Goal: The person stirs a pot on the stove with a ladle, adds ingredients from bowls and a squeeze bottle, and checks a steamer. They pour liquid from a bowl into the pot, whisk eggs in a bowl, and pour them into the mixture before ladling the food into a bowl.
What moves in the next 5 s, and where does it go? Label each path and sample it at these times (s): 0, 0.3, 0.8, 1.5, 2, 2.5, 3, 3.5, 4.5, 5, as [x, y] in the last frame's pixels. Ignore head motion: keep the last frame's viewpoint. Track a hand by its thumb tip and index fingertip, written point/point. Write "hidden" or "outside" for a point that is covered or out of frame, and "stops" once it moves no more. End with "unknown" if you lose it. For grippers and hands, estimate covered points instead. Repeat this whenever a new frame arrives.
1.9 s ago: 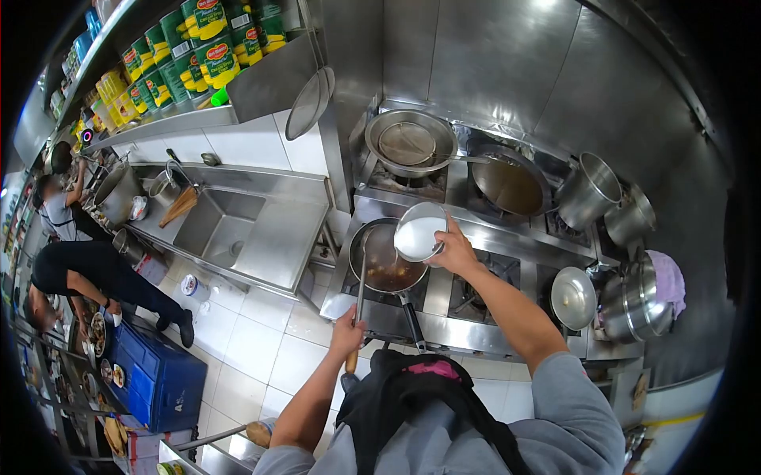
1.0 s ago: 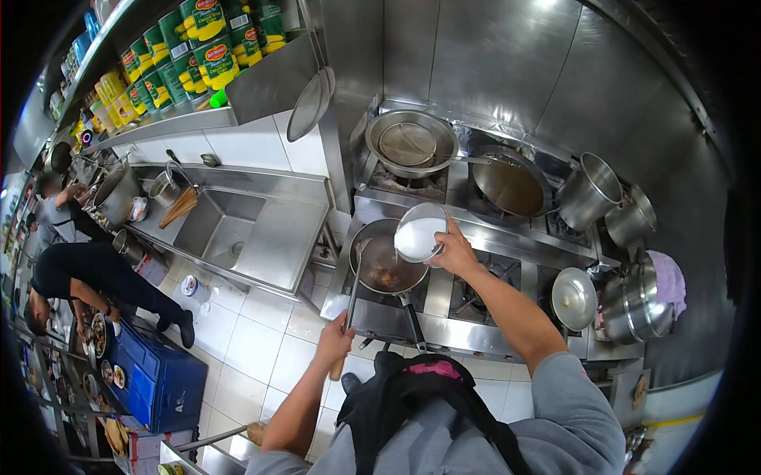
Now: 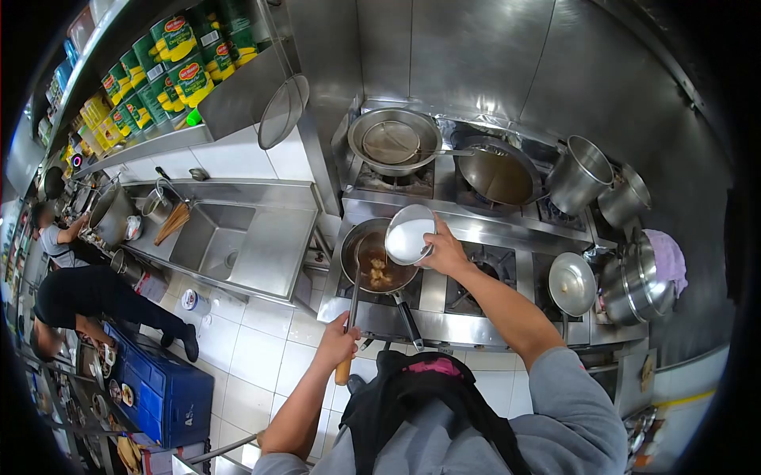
long metal ladle with wooden handle: [354, 303] [349, 295] [365, 304] [373, 277] [352, 298] [346, 304] [356, 279] [375, 288] [360, 313] [366, 294]
small steel pot of white slurry: [411, 235] [409, 234] [419, 234] [463, 270] [490, 302] [495, 306] [493, 307] [486, 308] [493, 315] [479, 291]
left hand: [358, 327]/[348, 309] [354, 325]/[344, 306] [367, 325]/[362, 313] [365, 314]/[361, 295] [319, 342]/[328, 322] [317, 347]/[322, 326] [344, 317]/[343, 298] [355, 327]/[360, 305] [359, 331]/[359, 324] [365, 320]/[357, 305]
right hand: [420, 262]/[431, 246] [419, 261]/[428, 245] [423, 259]/[438, 245] [462, 302]/[484, 296] [485, 331]/[506, 328] [488, 336]/[509, 333] [487, 337]/[508, 334] [480, 340]/[501, 335] [485, 344]/[506, 340] [477, 319]/[498, 314]

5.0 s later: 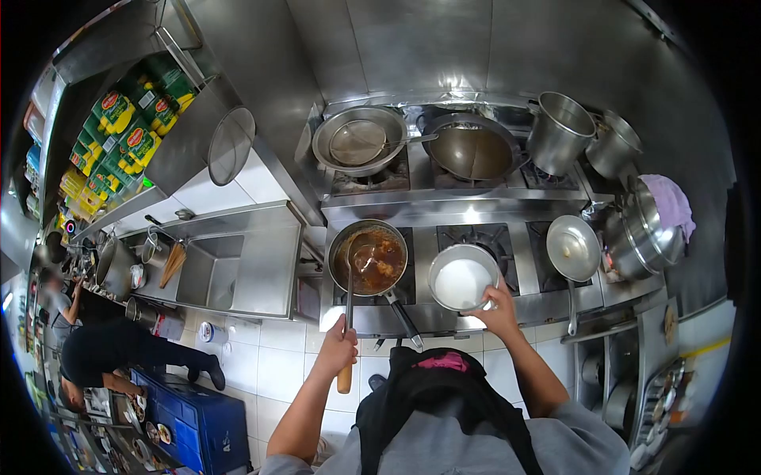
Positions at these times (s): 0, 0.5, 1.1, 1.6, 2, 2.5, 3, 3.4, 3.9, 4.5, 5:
long metal ladle with wooden handle: [350, 303] [335, 302] [347, 310] [338, 302] [363, 305] [345, 318] [350, 291] [361, 315] [338, 305] [355, 323] [347, 299]
small steel pot of white slurry: [464, 279] [411, 237] [384, 226] stops
left hand: [352, 329]/[344, 314] [340, 332]/[331, 315] [348, 328]/[349, 320] [345, 328]/[334, 313] [366, 327]/[360, 314] [346, 352]/[337, 333] [354, 318]/[347, 303] [360, 337]/[355, 321] [343, 332]/[334, 315] [355, 347]/[351, 330] [355, 326]/[345, 310]
right hand: [467, 309]/[488, 300] [424, 264]/[438, 249] [399, 250]/[408, 234] stops

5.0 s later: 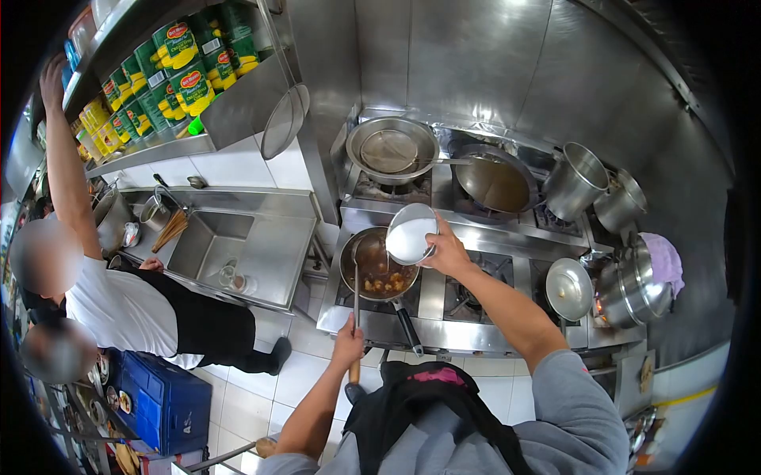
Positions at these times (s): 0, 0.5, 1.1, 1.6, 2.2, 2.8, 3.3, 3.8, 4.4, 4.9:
long metal ladle with wooden handle: [357, 300] [370, 318] [356, 293] [374, 301] [344, 297] [376, 301] [353, 287] [372, 310] [350, 298] [373, 307]
small steel pot of white slurry: [413, 235] [435, 251] [495, 310] [498, 326] [490, 323] [493, 326] [493, 323] [490, 320] [449, 266] [425, 240]
left hand: [361, 328]/[352, 310] [361, 324]/[362, 327] [358, 318]/[349, 300] [346, 343]/[354, 321] [342, 323]/[339, 309] [369, 315]/[371, 319] [351, 320]/[344, 299] [361, 321]/[363, 326] [350, 329]/[342, 309] [373, 324]/[374, 321]
right hand: [422, 262]/[434, 246] [439, 273]/[461, 266] [490, 339]/[511, 335] [491, 353]/[511, 351] [485, 352]/[506, 348] [488, 354]/[508, 351] [487, 352]/[507, 348] [484, 349]/[504, 344] [454, 294]/[470, 284] [432, 265]/[444, 251]

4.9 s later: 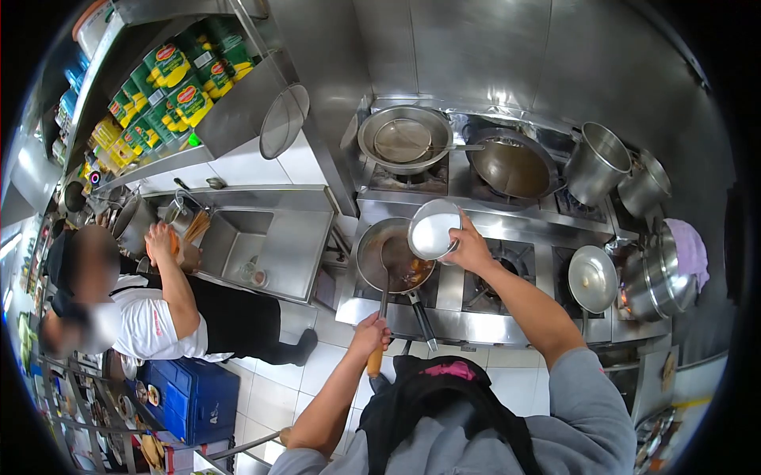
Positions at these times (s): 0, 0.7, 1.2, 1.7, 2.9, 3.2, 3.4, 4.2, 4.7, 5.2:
long metal ladle with wooden handle: [384, 299] [383, 294] [377, 296] [376, 298] [394, 301] [381, 313] [368, 315] [414, 277] [390, 291] [371, 310]
small steel pot of white slurry: [436, 230] [419, 227] [417, 226] [412, 227] [468, 313] [591, 340] [690, 345] [667, 390] [669, 390] [652, 393]
left hand: [384, 316]/[386, 314] [380, 322]/[376, 308] [377, 321]/[371, 308] [376, 322]/[376, 322] [391, 321]/[393, 322] [373, 341]/[379, 337] [362, 334]/[363, 338] [414, 309]/[403, 294] [358, 329]/[365, 304] [376, 334]/[374, 336]
right hand: [444, 256]/[456, 242] [435, 254]/[446, 239] [437, 253]/[447, 238] [437, 254]/[448, 239] [534, 324]/[547, 329] [589, 350]/[599, 356] [629, 363]/[639, 374] [652, 398]/[650, 411] [649, 397]/[654, 404] [465, 376]/[469, 369]

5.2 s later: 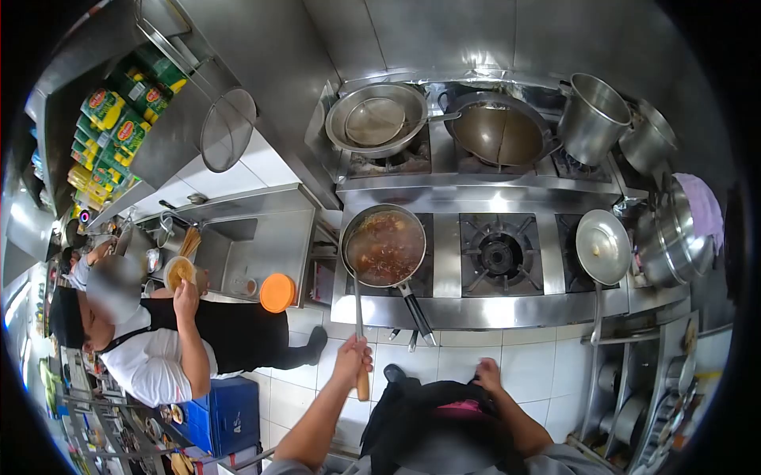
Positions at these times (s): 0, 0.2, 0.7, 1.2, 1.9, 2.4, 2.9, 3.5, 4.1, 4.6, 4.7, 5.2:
long metal ladle with wooden handle: [358, 311] [369, 304] [365, 281] [367, 291] [363, 304] [350, 305] [353, 314] [353, 314] [353, 314] [361, 295] [366, 284] [355, 278]
small steel bowl of egg: hidden hidden hidden hidden hidden hidden outside outside outside [379, 404] [424, 363] [482, 312]
left hand: [365, 337]/[364, 338] [355, 330]/[365, 327] [351, 324]/[343, 303] [352, 331]/[345, 313] [346, 338]/[340, 325] [345, 341]/[320, 326] [328, 444]/[305, 441] outside outside [345, 350]/[330, 341] [351, 332]/[334, 320] [353, 316]/[350, 309]
right hand: [475, 364]/[479, 356] [410, 345]/[412, 343] [387, 325]/[388, 320] [400, 325]/[392, 327] [390, 324]/[387, 326] [394, 336]/[397, 338] [422, 349]/[426, 353] [423, 379]/[428, 374] outside [437, 358]/[444, 355] [470, 335]/[476, 332] [515, 327]/[524, 326]

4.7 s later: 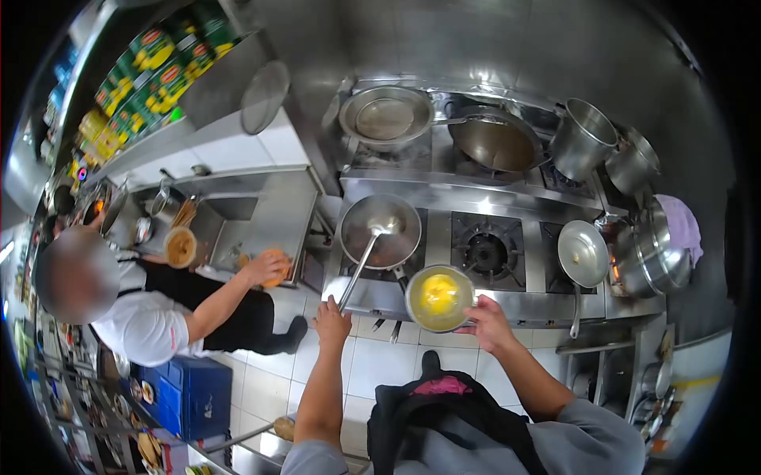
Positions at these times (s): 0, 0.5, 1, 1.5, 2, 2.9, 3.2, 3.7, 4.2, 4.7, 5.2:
long metal ladle with wooden handle: [360, 266] [351, 259] [371, 273] [342, 251] [357, 290] [367, 259] [354, 279] [363, 282] [355, 278] [343, 277] [340, 276]
small steel bowl of egg: [440, 298] [482, 272] [451, 271] [478, 258] [499, 271] [430, 200] [394, 177] [377, 171] [375, 173] [354, 173] [337, 176]
left hand: [344, 308]/[329, 295] [349, 292]/[345, 286] [348, 309]/[344, 293] [315, 286]/[314, 270] [354, 309]/[362, 309] [353, 293]/[348, 272] [321, 314]/[326, 291] [353, 297]/[357, 295] [348, 307]/[343, 295] [338, 308]/[331, 295] [333, 300]/[329, 291]
right hand: [464, 306]/[469, 304] [503, 305]/[511, 305] [485, 304]/[493, 303] [497, 288]/[502, 287] [507, 299]/[515, 302] [462, 219]/[471, 219] [433, 193]/[443, 189] [421, 182]/[429, 179] [417, 182]/[426, 178] [401, 176]/[409, 171] [388, 175]/[396, 171]

